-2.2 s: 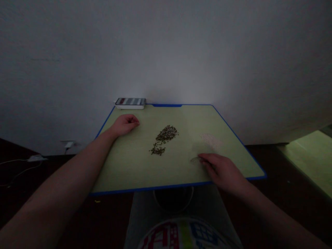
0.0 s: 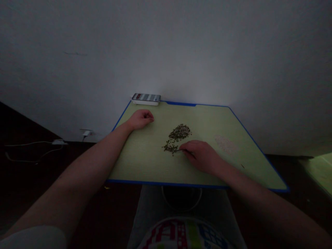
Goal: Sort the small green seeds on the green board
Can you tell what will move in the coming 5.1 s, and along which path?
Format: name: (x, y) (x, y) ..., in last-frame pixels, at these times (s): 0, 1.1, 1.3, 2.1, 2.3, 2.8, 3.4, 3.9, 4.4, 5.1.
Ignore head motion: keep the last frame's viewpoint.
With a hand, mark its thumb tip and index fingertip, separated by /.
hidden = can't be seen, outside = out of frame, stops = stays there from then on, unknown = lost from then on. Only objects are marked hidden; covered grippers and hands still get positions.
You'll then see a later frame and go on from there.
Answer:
clear plastic scraper: (177, 151) (176, 152) (177, 152) (204, 146) (216, 144) (191, 149) (198, 142) (206, 143) (186, 152) (216, 146)
right hand: (185, 150)/(178, 150) (182, 157)/(174, 152) (182, 157)/(175, 151) (209, 149)/(205, 141) (221, 145)/(218, 138) (198, 153)/(192, 145) (204, 144)/(199, 137) (213, 147)/(207, 140) (193, 153)/(186, 147) (221, 150)/(218, 143)

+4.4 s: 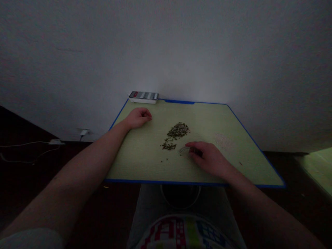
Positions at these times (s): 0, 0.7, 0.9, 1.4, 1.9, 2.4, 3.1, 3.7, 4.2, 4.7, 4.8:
clear plastic scraper: (184, 151) (214, 144) (201, 159) (176, 155) (172, 155) (170, 159) (165, 152) (184, 155) (193, 151) (188, 150) (185, 150)
right hand: (192, 151)/(184, 146) (219, 147)/(217, 141) (207, 162)/(203, 156) (183, 155)/(175, 149) (181, 154)/(172, 150) (179, 159)/(170, 155) (170, 154)/(164, 147) (189, 157)/(184, 149) (198, 151)/(194, 144) (194, 154)/(189, 146) (191, 153)/(186, 145)

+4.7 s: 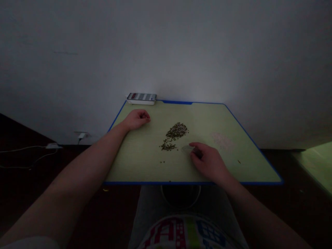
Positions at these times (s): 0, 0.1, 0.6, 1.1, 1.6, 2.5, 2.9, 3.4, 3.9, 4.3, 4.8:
clear plastic scraper: (187, 150) (184, 150) (192, 144) (201, 138) (182, 145) (164, 140) (163, 150) (182, 148) (193, 159) (184, 159) (178, 159)
small cluster of green seeds: (168, 147) (168, 147) (168, 147) (168, 147) (168, 147) (167, 147) (164, 153) (170, 161) stops
right hand: (193, 153)/(188, 146) (190, 153)/(185, 145) (197, 145)/(193, 138) (206, 140)/(203, 132) (188, 147)/(182, 140) (170, 138)/(162, 137) (170, 146)/(161, 147) (187, 151)/(179, 145) (200, 161)/(193, 156) (191, 161)/(184, 156) (186, 161)/(177, 155)

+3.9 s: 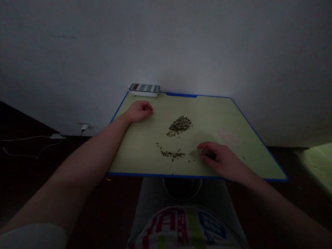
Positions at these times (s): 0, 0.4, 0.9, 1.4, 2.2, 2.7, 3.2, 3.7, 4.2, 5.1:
clear plastic scraper: (196, 154) (187, 153) (181, 153) (174, 154) (177, 150) (173, 149) (171, 154) (174, 151) (168, 154) (166, 151)
small cluster of green seeds: (173, 154) (173, 154) (172, 154) (171, 157) (168, 153) (168, 152) (167, 154) (168, 153) (165, 153) (164, 154)
right hand: (204, 155)/(197, 150) (195, 155)/(187, 150) (189, 155)/(180, 149) (181, 154)/(172, 149) (185, 151)/(178, 146) (181, 151)/(173, 146) (180, 154)/(170, 151) (180, 153)/(172, 148) (177, 156)/(169, 151) (173, 151)/(165, 147)

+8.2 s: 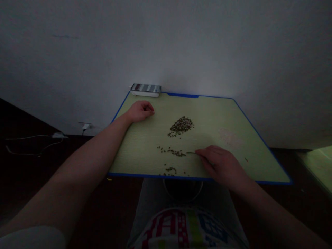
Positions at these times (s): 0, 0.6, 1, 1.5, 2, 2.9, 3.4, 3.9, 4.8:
clear plastic scraper: (191, 153) (181, 165) (191, 162) (186, 163) (187, 161) (188, 159) (190, 153) (191, 145) (189, 155)
right hand: (203, 157)/(194, 155) (192, 178)/(183, 172) (203, 176)/(191, 170) (195, 177)/(184, 170) (195, 176)/(184, 168) (196, 173)/(186, 166) (198, 164)/(188, 157) (202, 149)/(192, 148) (202, 161)/(191, 159)

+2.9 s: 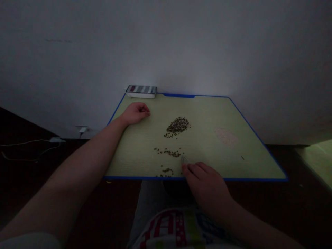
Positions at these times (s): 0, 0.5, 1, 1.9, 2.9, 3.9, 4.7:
clear plastic scraper: (185, 160) (186, 154) (187, 145) (185, 156) (181, 160) (172, 161) (176, 166)
small cluster of green seeds: (171, 153) (171, 153) (171, 153) (172, 154) (172, 155) (169, 161) (170, 168)
right hand: (192, 173)/(182, 167) (194, 164)/(185, 157) (197, 149)/(188, 148) (198, 161)/(187, 159) (194, 167)/(184, 164) (184, 167)/(174, 166) (191, 169)/(179, 169)

